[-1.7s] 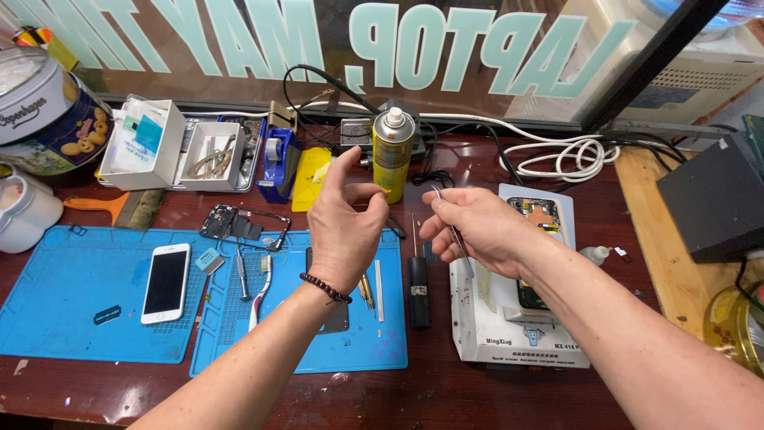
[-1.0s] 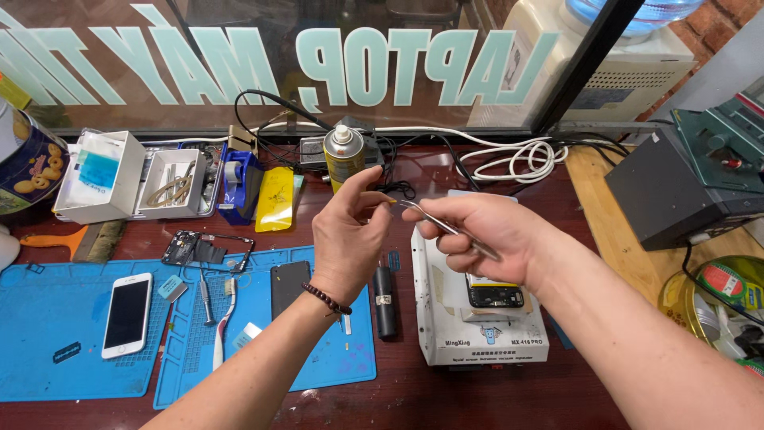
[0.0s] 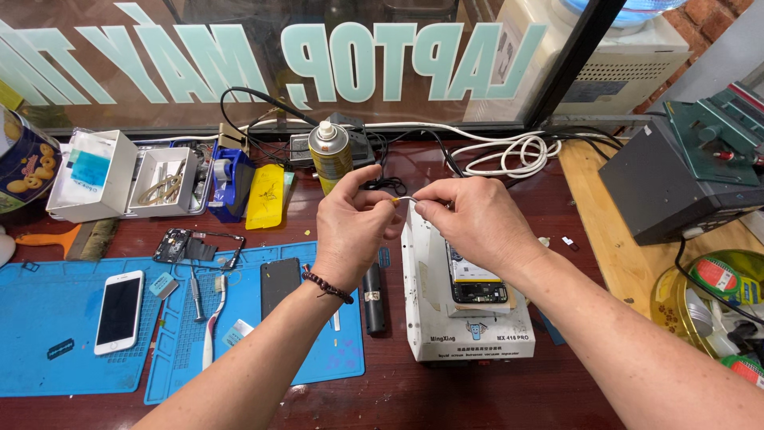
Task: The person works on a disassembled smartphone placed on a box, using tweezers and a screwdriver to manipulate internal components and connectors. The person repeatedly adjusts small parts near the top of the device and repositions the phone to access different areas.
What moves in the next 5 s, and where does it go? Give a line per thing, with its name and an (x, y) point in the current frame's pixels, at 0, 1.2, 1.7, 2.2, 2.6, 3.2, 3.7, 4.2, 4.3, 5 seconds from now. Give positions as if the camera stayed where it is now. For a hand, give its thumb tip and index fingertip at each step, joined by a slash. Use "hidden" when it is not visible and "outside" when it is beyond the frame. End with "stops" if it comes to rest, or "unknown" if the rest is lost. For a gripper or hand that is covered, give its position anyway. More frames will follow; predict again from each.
curved metal tweezers: (415, 201) (427, 203) (442, 211) (432, 217) (430, 218) (464, 232) (473, 229) hidden hidden hidden
small yellow tape piece: (395, 202) (405, 202) (407, 204) (410, 201) (409, 204) (442, 230) (444, 227) stops
left hand: (389, 202)/(380, 170) (391, 196)/(389, 187) (399, 195)/(388, 180) (397, 196)/(388, 182) (399, 197)/(391, 185) (435, 221)/(430, 210) (436, 225)/(430, 218) stops
right hand: (420, 206)/(417, 197) (430, 209)/(428, 199) (441, 207)/(433, 202) (433, 214)/(424, 216) (432, 216)/(422, 218) (471, 240)/(466, 235) (476, 235)/(473, 236) stops

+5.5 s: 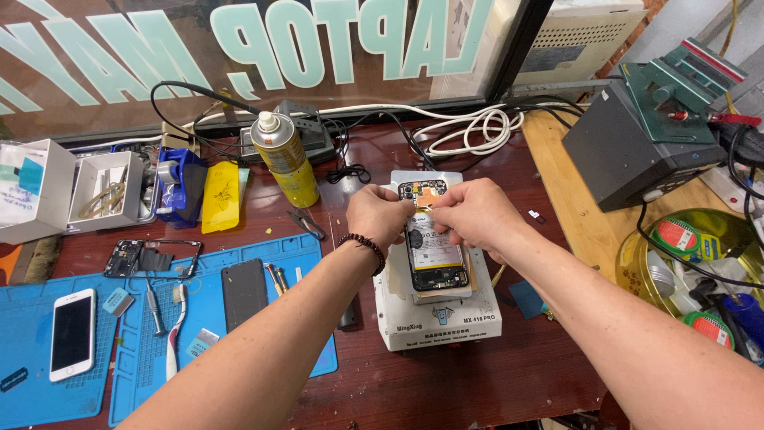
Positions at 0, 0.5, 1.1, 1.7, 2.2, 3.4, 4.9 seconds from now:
curved metal tweezers: hidden (453, 191) (447, 184) (460, 210) (457, 214) (442, 210) (472, 216)
left hand: (412, 208)/(397, 203) (413, 206)/(397, 205) (420, 207)/(399, 204) (414, 207)/(396, 203) (411, 208)/(396, 201) (403, 206)/(388, 200) (423, 262)/(385, 200)
right hand: (436, 216)/(434, 218) (432, 210)/(440, 213) (420, 206)/(428, 207) (453, 215)/(451, 202) (446, 215)/(443, 202) (440, 217)/(434, 203) (450, 250)/(440, 191)

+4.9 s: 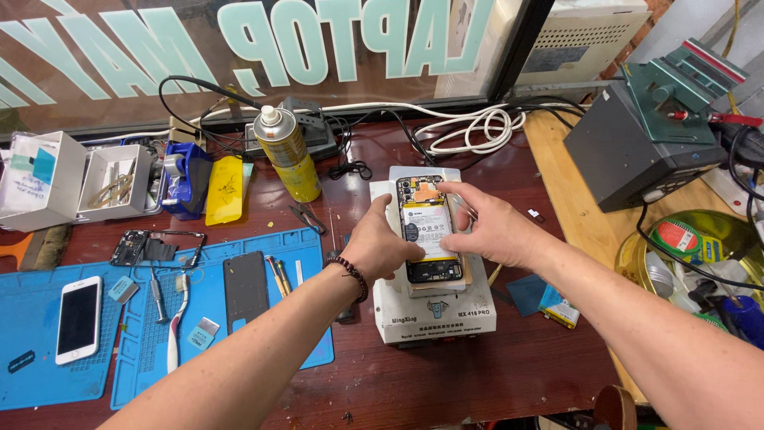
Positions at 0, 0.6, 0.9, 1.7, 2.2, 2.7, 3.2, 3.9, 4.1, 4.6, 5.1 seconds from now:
curved metal tweezers: (469, 211) (472, 217) (481, 225) (476, 231) (471, 191) (465, 166) (332, 224) (284, 236) stops
left hand: (420, 257)/(385, 196) (424, 268)/(382, 191) (421, 267)/(390, 185) (419, 268)/(384, 188) (420, 266)/(413, 204) (424, 215)/(404, 193) (325, 194)/(332, 203) (341, 191)/(333, 186) (430, 214)/(429, 193) (435, 225)/(434, 200) (438, 224)/(439, 201)
right hand: (447, 245)/(439, 188) (450, 253)/(443, 190) (456, 250)/(460, 248) (453, 259)/(454, 255) (461, 196)/(458, 208) (452, 180)/(453, 168) (402, 175)/(404, 163) (471, 182)/(490, 165) (465, 182)/(485, 160) (456, 183)/(467, 163) (449, 185)/(451, 186)

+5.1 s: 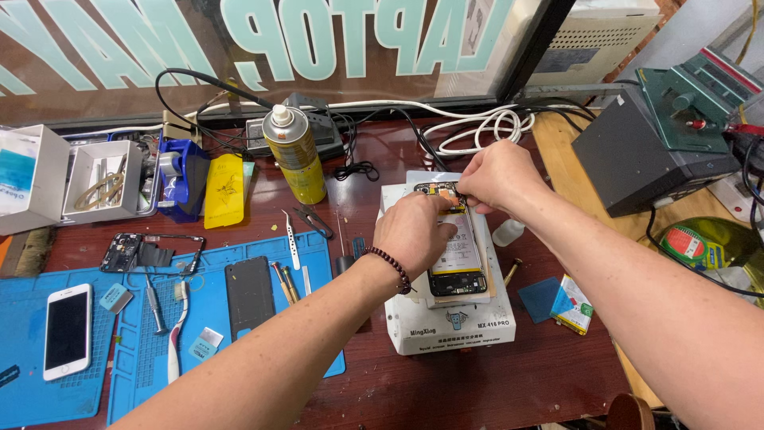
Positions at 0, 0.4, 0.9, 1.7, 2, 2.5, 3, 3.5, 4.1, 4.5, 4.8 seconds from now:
tiny dark phone component: hidden hidden hidden hidden hidden hidden (459, 196) (458, 196) (478, 165) (469, 153) (462, 150)
left hand: (452, 231)/(453, 206) (456, 232)/(455, 207) (453, 229)/(459, 208) (454, 231)/(454, 207) (453, 231)/(452, 208) (452, 232)/(452, 208) (452, 231)/(455, 206) (448, 231)/(453, 204) (457, 203)/(453, 185) (451, 155)/(465, 149) (451, 156)/(456, 132)
right hand: (461, 189)/(463, 190) (460, 190)/(464, 190) (449, 198)/(472, 180) (462, 184)/(466, 188) (466, 189)/(454, 176) (468, 194)/(462, 186) (468, 196)/(464, 190) (467, 197)/(463, 191) (488, 168)/(481, 164) (490, 150)/(477, 143) (480, 149)/(465, 142)

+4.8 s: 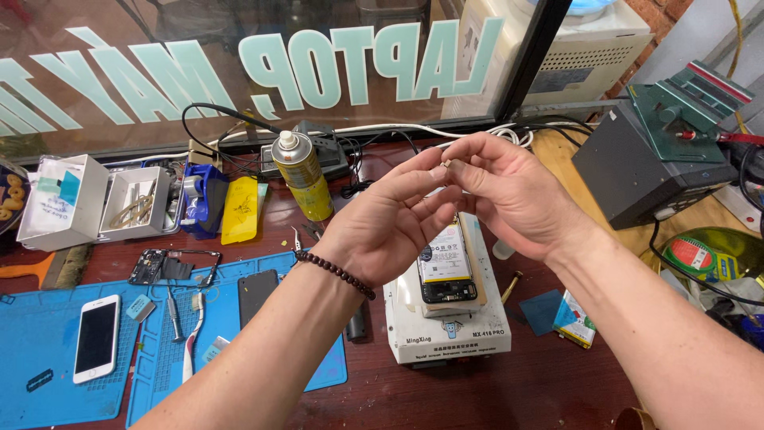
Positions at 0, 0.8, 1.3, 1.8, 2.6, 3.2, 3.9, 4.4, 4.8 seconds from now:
small dark-handled cutting pliers: (315, 232) (315, 232) (315, 232) (315, 232) (315, 232) (315, 232) (326, 230) (332, 229) (320, 220)
tiny dark phone component: (446, 165) (436, 183) (436, 217) (454, 229) (449, 223) (440, 224) (334, 237) (234, 207) (253, 198)
left hand: (435, 171)/(444, 149) (438, 190)/(423, 161) (426, 220)/(404, 183) (444, 221)/(446, 225) (441, 219)/(439, 215) (437, 224)/(428, 208) (327, 239)/(328, 243) (233, 215)/(218, 208) (248, 207)/(247, 200)
right hand: (462, 163)/(449, 157) (451, 186)/(437, 168) (447, 207)/(452, 186) (464, 232)/(465, 207) (458, 226)/(454, 193) (448, 225)/(445, 190) (344, 227)/(328, 221) (338, 246)/(342, 231) (321, 232)/(329, 226)

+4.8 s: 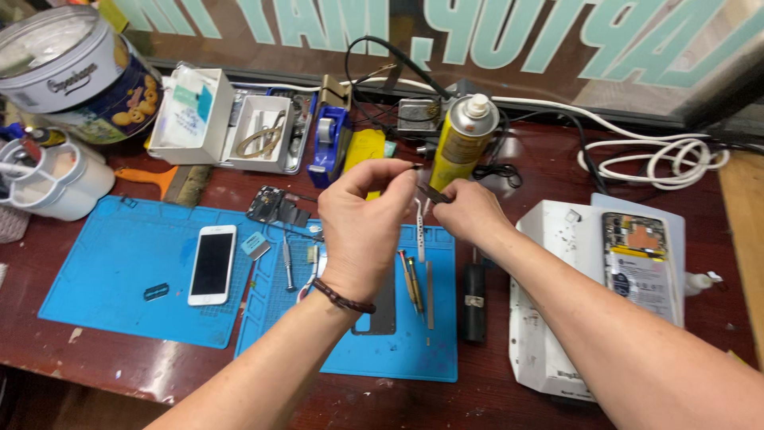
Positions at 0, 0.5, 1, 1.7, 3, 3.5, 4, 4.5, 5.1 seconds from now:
small dark-handled cutting pliers: (436, 195) (532, 188) (566, 200) (475, 228) hidden hidden hidden hidden hidden
tiny dark phone component: (419, 167) (484, 177) (516, 190) (495, 175) (602, 255) hidden hidden hidden hidden
left hand: (413, 177)/(410, 167) (476, 184)/(477, 182) (512, 199)/(511, 197) (487, 188)/(488, 170) (592, 253)/(587, 256) (598, 202)/(591, 191) (587, 226)/(578, 213) (601, 204)/(588, 203) (613, 210)/(603, 209)
right hand: (441, 210)/(446, 205) (528, 200)/(507, 175) (555, 208)/(533, 186) (474, 228)/(468, 215) (622, 268)/(617, 254) (667, 243)/(660, 240) (668, 252)/(661, 247) (624, 229)/(626, 229) (623, 229)/(626, 230)

